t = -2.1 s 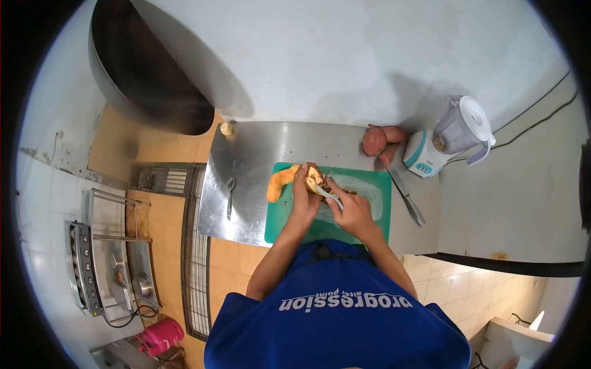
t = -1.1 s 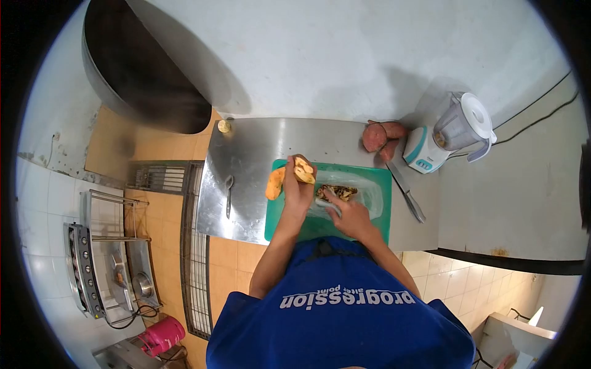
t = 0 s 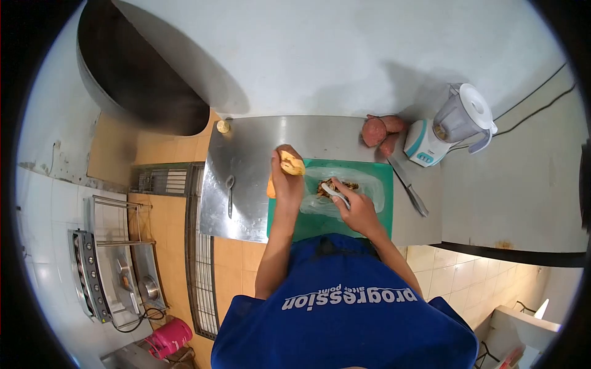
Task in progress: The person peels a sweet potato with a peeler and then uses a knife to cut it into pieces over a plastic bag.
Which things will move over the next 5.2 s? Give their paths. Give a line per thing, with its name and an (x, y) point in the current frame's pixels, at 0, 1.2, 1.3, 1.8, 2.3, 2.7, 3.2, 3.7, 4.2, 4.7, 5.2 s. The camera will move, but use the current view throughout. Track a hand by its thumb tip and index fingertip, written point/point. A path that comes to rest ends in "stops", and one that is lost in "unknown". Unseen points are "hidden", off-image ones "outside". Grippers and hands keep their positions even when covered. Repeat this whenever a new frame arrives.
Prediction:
partly peeled sweet potato: (291, 161) (307, 172) (311, 172) (301, 167) (301, 168) (310, 171) (314, 170) (296, 162) (307, 169) (318, 169) (308, 170)
white Y-shaped peeler: (333, 193) (330, 186) (326, 187) (336, 195) (333, 201) (324, 189) (330, 189) (337, 189) (334, 194) (339, 173) (334, 171)
left hand: (272, 151)/(286, 150) (297, 159)/(300, 155) (302, 159)/(304, 154) (286, 154)/(291, 152) (288, 152)/(288, 147) (303, 158)/(299, 152) (304, 158)/(304, 153) (281, 149)/(285, 149) (294, 153)/(296, 151) (307, 153)/(315, 151) (290, 154)/(307, 154)
right hand: (336, 198)/(334, 178) (331, 189)/(331, 166) (328, 190)/(327, 167) (339, 202)/(340, 185) (332, 205)/(332, 191) (326, 193)/(325, 174) (331, 193)/(332, 172) (337, 193)/(338, 175) (336, 197)/(334, 179) (340, 179)/(340, 157) (335, 176)/(334, 155)

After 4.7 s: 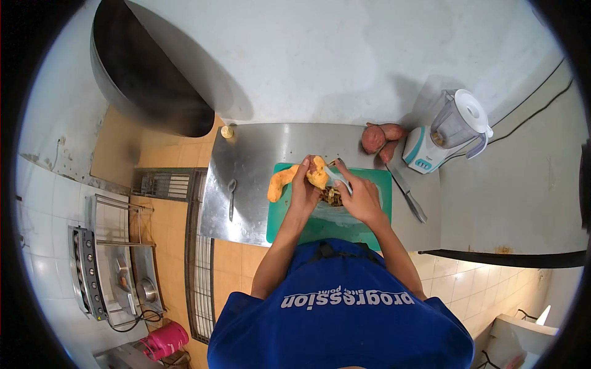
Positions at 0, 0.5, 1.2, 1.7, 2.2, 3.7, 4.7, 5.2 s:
partly peeled sweet potato: (317, 173) (308, 173) (306, 171) (312, 176) (313, 174) (309, 180) (308, 186) (312, 201)
white Y-shaped peeler: (337, 176) (333, 175) (338, 185) (326, 180) (336, 191) (348, 200) (373, 183) (372, 182)
left hand: (306, 157)/(315, 155) (291, 158)/(307, 159) (286, 159)/(303, 154) (301, 160)/(309, 162) (303, 159)/(312, 160) (302, 162)/(308, 168) (303, 165)/(310, 167) (320, 185)/(319, 185)
right hand: (338, 182)/(339, 161) (333, 179)/(333, 160) (339, 191)/(338, 171) (326, 183)/(325, 164) (338, 196)/(337, 178) (344, 206)/(351, 184) (369, 189)/(379, 175) (327, 149)/(327, 141)

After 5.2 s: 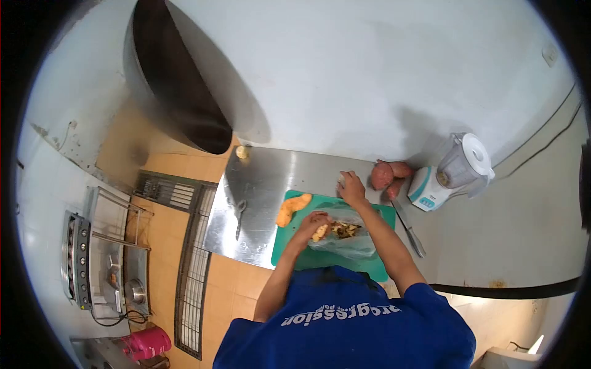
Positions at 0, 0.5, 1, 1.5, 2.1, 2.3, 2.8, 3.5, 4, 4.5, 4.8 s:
partly peeled sweet potato: (319, 230) (328, 204) (330, 228) (332, 216) (326, 207) (325, 204) (305, 188) (308, 194) (317, 202) (320, 202) (314, 199)
white Y-shaped peeler: (377, 216) (377, 215) (377, 215) (385, 212) (337, 220) (338, 218) (331, 230) (331, 229) (332, 213) (339, 212) (330, 219)
left hand: (330, 216)/(328, 215) (336, 193)/(332, 188) (341, 233)/(339, 224) (326, 200)/(333, 195) (318, 191)/(322, 184) (319, 188)/(321, 182) (288, 178)/(303, 172) (293, 179)/(306, 179) (316, 185)/(316, 180) (309, 185)/(317, 183) (305, 183)/(312, 180)
right hand: (339, 181)/(339, 174) (339, 189)/(339, 185) (363, 229)/(364, 223) (381, 223)/(391, 201) (340, 232)/(338, 201) (344, 229)/(339, 199) (334, 235)/(332, 212) (335, 235)/(333, 212) (333, 219)/(332, 195) (343, 220)/(342, 197) (332, 225)/(331, 202)

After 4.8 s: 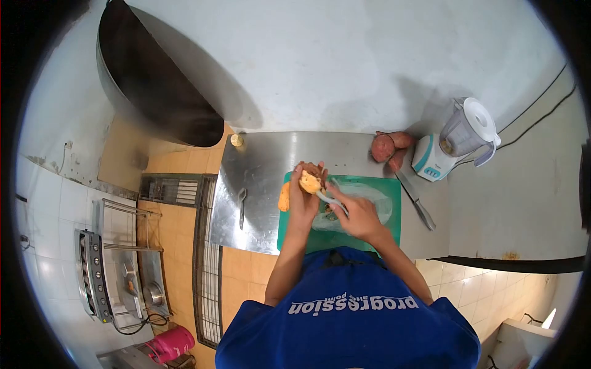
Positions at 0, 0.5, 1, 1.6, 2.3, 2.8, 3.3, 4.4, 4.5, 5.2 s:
partly peeled sweet potato: (311, 179) (318, 184) (292, 172) (315, 181) (318, 185) (311, 182) (320, 185) (323, 185) (308, 176) (323, 184)
white Y-shaped peeler: (329, 199) (329, 193) (341, 216) (330, 197) (337, 192) (337, 205) (330, 197) (338, 203) (340, 214) (337, 198)
left hand: (299, 164)/(306, 160) (309, 170)/(317, 167) (272, 161)/(287, 159) (299, 166)/(312, 167) (303, 168)/(313, 169) (295, 169)/(306, 169) (306, 170)/(312, 173) (311, 168)/(318, 171) (295, 162)/(304, 163) (314, 170)/(321, 172)
right hand: (332, 205)/(329, 181) (333, 199)/(327, 175) (342, 220)/(339, 201) (333, 203)/(329, 181) (341, 199)/(338, 177) (337, 211)/(335, 190) (334, 202)/(329, 181) (340, 207)/(337, 186) (345, 216)/(341, 198) (339, 203)/(334, 182)

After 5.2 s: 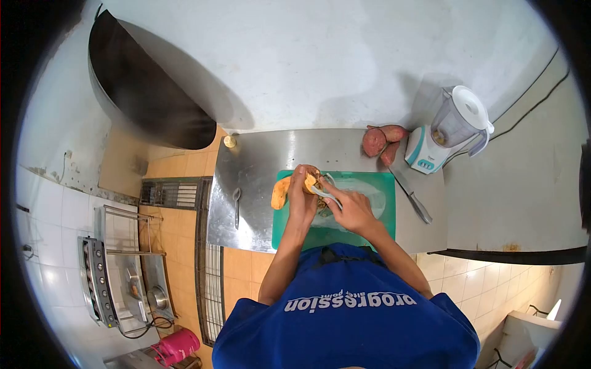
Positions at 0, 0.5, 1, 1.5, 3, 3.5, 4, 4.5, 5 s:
partly peeled sweet potato: (311, 180) (298, 174) (310, 182) (302, 180) (317, 187) (303, 178) (299, 178) (312, 186) (308, 192)
white Y-shaped peeler: (326, 194) (339, 201) (326, 191) (335, 191) (330, 198) (340, 197) (333, 207) (341, 191) (356, 203)
left hand: (302, 167)/(309, 169) (282, 160)/(294, 159) (296, 167)/(305, 164) (286, 171)/(295, 167) (302, 167)/(313, 171) (284, 163)/(291, 165) (285, 163)/(289, 163) (304, 167)/(305, 165) (303, 173)/(305, 170)
right hand: (328, 199)/(322, 178) (341, 209)/(339, 190) (328, 196)/(325, 178) (339, 195)/(337, 178) (331, 201)/(328, 180) (342, 204)/(339, 185) (335, 211)/(331, 194) (338, 197)/(343, 176) (354, 207)/(360, 202)

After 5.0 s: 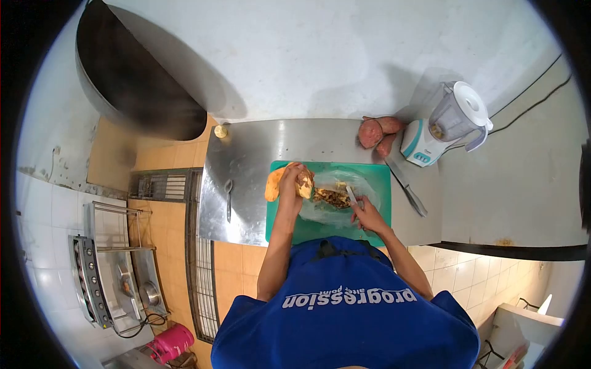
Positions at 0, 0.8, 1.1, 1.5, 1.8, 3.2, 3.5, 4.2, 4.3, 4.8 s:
partly peeled sweet potato: (304, 184) (320, 196) (320, 201) (312, 188) (309, 185) (284, 169) (311, 183) (303, 183) (309, 182) (295, 177)
white Y-shaped peeler: (352, 196) (351, 194) (351, 196) (344, 192) (342, 194) (327, 206) (325, 186) (329, 181) (326, 180) (320, 191)
left hand: (299, 164)/(301, 161) (331, 191)/(339, 172) (330, 202)/(342, 181) (311, 171)/(317, 158) (303, 165)/(309, 158) (268, 155)/(275, 153) (299, 164)/(304, 163) (285, 165)/(297, 164) (293, 162)/(306, 163) (275, 162)/(287, 161)
right hand: (351, 200)/(355, 194) (364, 189)/(344, 184) (360, 191)/(341, 184) (351, 188)/(336, 174) (351, 190)/(336, 176) (333, 211)/(326, 192) (331, 192)/(326, 171) (333, 187)/(328, 165) (331, 188)/(327, 167) (325, 200)/(319, 179)

